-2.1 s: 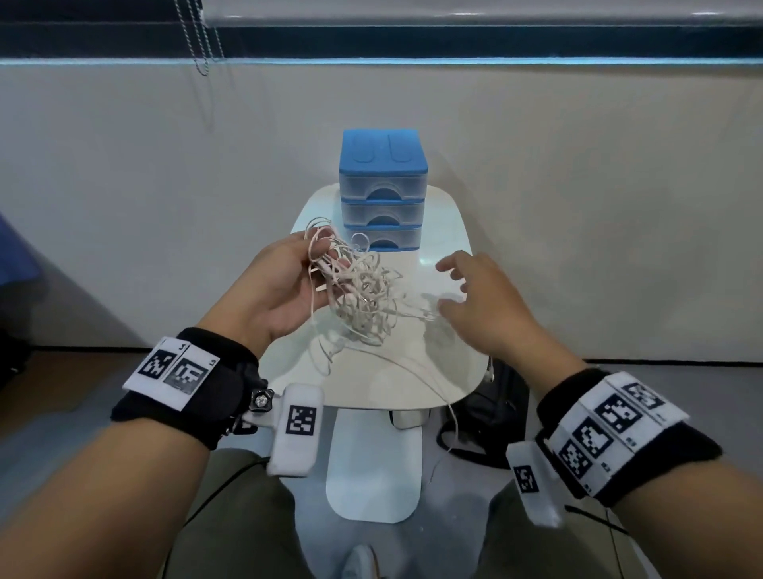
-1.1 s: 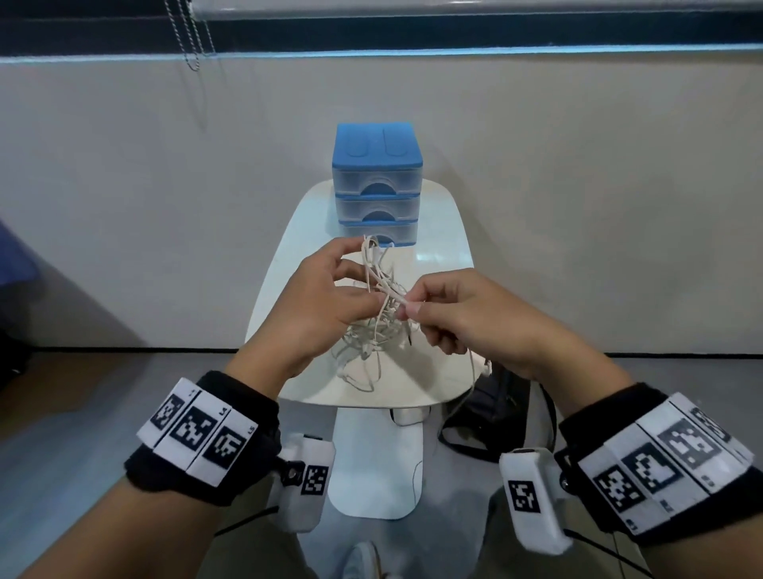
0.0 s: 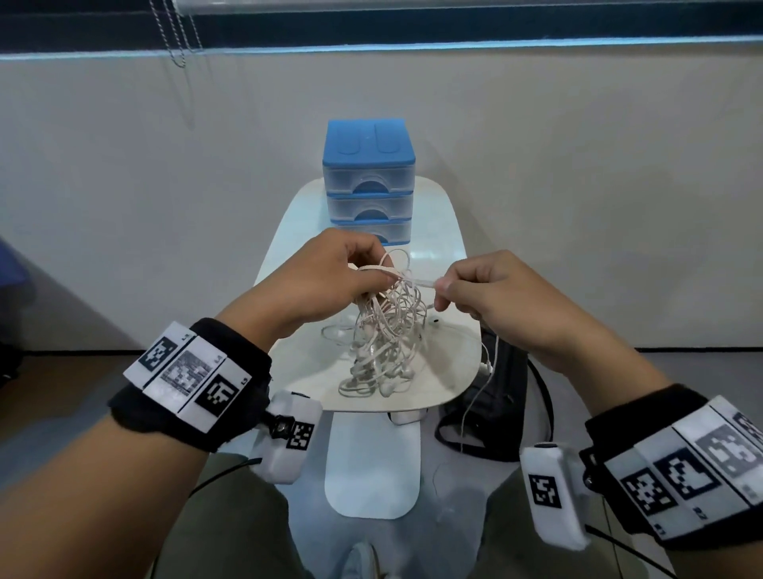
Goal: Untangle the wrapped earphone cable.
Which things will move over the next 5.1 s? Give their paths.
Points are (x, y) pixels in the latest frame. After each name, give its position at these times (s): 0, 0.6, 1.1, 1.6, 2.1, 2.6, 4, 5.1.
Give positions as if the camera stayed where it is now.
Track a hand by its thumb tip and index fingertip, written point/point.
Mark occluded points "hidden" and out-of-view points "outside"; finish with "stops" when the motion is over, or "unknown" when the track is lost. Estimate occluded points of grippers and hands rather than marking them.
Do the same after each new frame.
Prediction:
tangled white earphone cable: (385, 325) (397, 324) (396, 320) (380, 304) (388, 303) (433, 257) (400, 309) (417, 316)
left hand: (391, 280)/(383, 283) (391, 269)/(400, 286) (383, 270)/(390, 271) (358, 234)/(359, 247) (358, 205)/(339, 191) (406, 242)/(394, 265) (380, 163)/(368, 132) (380, 348)/(362, 334)
right hand: (437, 281)/(442, 313) (415, 276)/(426, 315) (405, 273)/(416, 303) (403, 267)/(400, 252) (388, 181)/(403, 225) (419, 158)/(417, 117) (394, 81)/(376, 136) (494, 312)/(514, 322)

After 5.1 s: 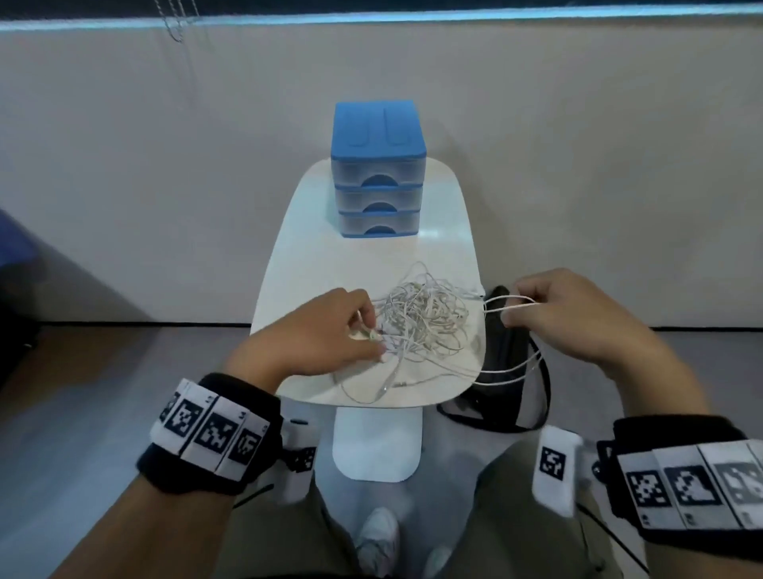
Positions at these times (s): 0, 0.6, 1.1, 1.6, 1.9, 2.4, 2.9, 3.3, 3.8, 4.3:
tangled white earphone cable: (424, 319) (411, 317) (413, 309) (427, 316) (400, 314) (383, 263) (440, 288) (496, 207) (358, 239) (362, 312)
left hand: (388, 350)/(371, 334) (364, 329)/(368, 322) (392, 383)/(414, 332) (386, 324)/(420, 295) (412, 333)/(422, 312) (337, 247)/(323, 255) (431, 248)/(428, 274) (418, 126)/(471, 157) (376, 221)/(379, 205) (378, 277)/(375, 291)
right hand: (500, 317)/(519, 328) (483, 353)/(455, 319) (393, 315)/(409, 367) (395, 344)/(395, 375) (414, 311)/(411, 346) (460, 174)/(455, 192) (493, 190)/(486, 212) (558, 112)/(542, 137) (424, 119)/(420, 144) (407, 276)/(403, 280)

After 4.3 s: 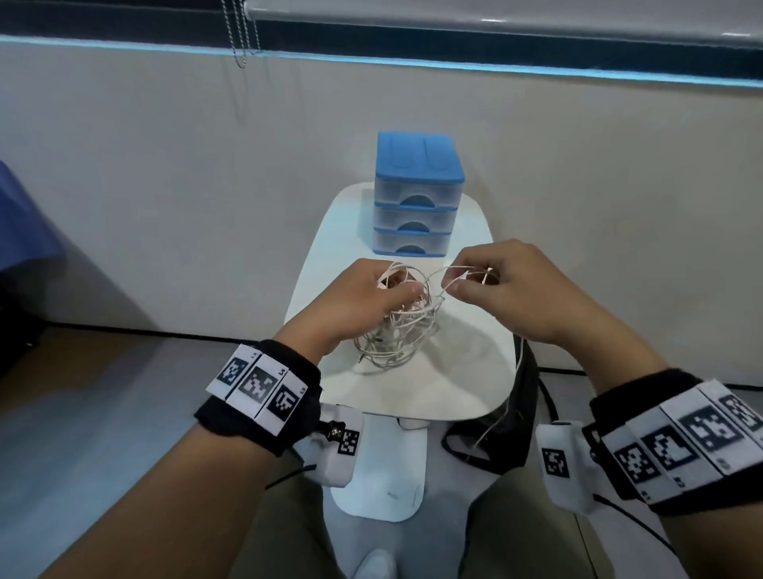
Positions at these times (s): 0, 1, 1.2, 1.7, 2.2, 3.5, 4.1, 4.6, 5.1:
tangled white earphone cable: (401, 319) (412, 340) (412, 338) (411, 333) (418, 341) (435, 354) (438, 351) (430, 346) (424, 346)
left hand: (419, 286)/(413, 301) (432, 310)/(432, 252) (434, 322)/(434, 305) (434, 294)/(433, 299) (424, 310)/(430, 300) (432, 326)/(444, 317) (442, 337)/(445, 316) (423, 320)/(436, 306) (427, 310)/(437, 300)
right hand: (449, 286)/(446, 289) (445, 286)/(449, 295) (470, 233)/(468, 248) (540, 212)/(527, 234) (477, 284)/(484, 299) (469, 318)/(475, 329) (464, 303)/(467, 319) (481, 321)/(474, 337) (439, 318)/(443, 319)

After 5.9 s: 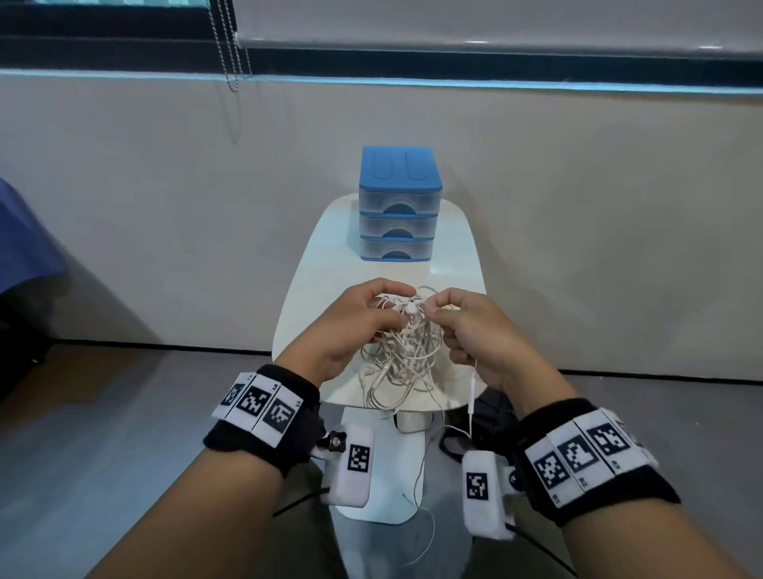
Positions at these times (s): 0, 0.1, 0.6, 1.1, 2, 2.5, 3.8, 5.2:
tangled white earphone cable: (404, 346) (401, 342) (404, 354) (411, 357) (409, 357) (406, 355) (390, 317) (384, 320)
left hand: (404, 324)/(416, 298) (396, 319)/(411, 296) (396, 326)/(419, 302) (416, 339)/(419, 335) (428, 336)/(409, 337) (429, 329)/(418, 322) (391, 292)/(392, 274) (392, 303)/(401, 277)
right hand: (427, 311)/(426, 314) (430, 309)/(427, 319) (441, 311)/(443, 331) (441, 313)/(442, 330) (433, 304)/(432, 328) (439, 305)/(438, 317) (477, 272)/(488, 285) (414, 287)/(420, 300)

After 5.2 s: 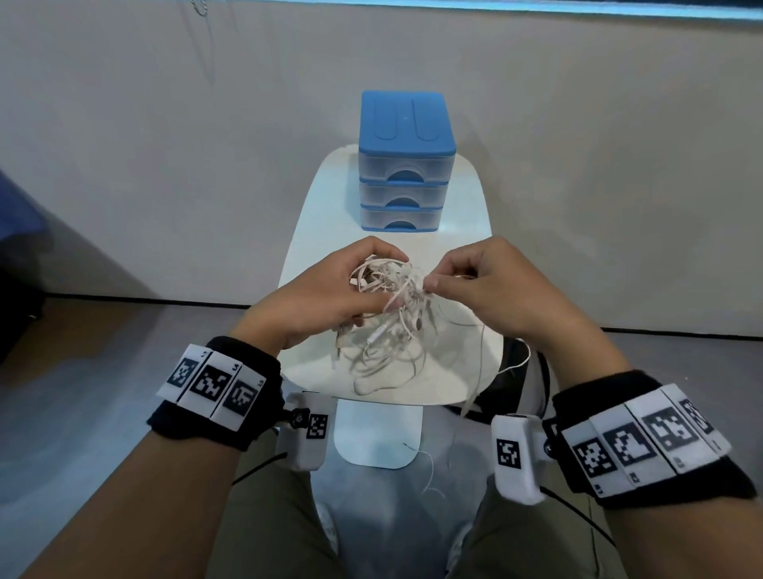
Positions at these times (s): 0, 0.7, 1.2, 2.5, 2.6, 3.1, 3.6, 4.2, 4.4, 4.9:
tangled white earphone cable: (389, 316) (402, 318) (414, 316) (403, 297) (402, 297) (420, 276) (401, 307) (400, 317) (401, 322) (397, 326)
left hand: (397, 297)/(408, 267) (390, 274)/(399, 237) (392, 334)/(408, 319) (378, 248)/(401, 229) (378, 244)/(401, 226) (398, 228)/(422, 190) (361, 259)/(379, 246) (389, 271)/(382, 293) (392, 264)/(386, 303) (388, 279)/(389, 312)
right hand: (422, 279)/(428, 294) (429, 301)/(440, 316) (441, 285)/(440, 292) (432, 303)/(434, 300) (430, 298)/(439, 291) (441, 243)/(431, 220) (419, 284)/(434, 299) (428, 283)/(427, 304) (415, 294)/(421, 310) (398, 336)/(417, 328)

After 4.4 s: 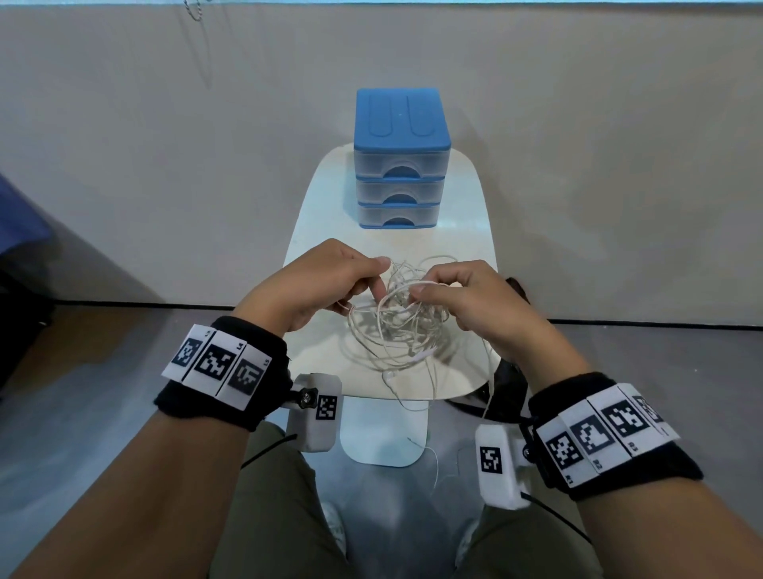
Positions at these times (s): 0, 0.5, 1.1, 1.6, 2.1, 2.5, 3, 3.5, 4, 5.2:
left hand: (389, 260)/(384, 299) (386, 275)/(388, 308) (388, 297)/(375, 308) (393, 281)/(386, 292) (389, 288)/(383, 298) (391, 292)/(384, 302) (363, 270)/(369, 277) (378, 246)/(356, 279) (378, 264)/(364, 298) (371, 299)/(382, 291)
right hand: (413, 289)/(419, 305) (397, 332)/(416, 323) (409, 300)/(411, 307) (401, 319)/(417, 317) (411, 283)/(404, 301) (407, 300)/(423, 311) (429, 273)/(454, 299) (443, 265)/(449, 295) (427, 275)/(435, 298) (425, 302)/(435, 305)

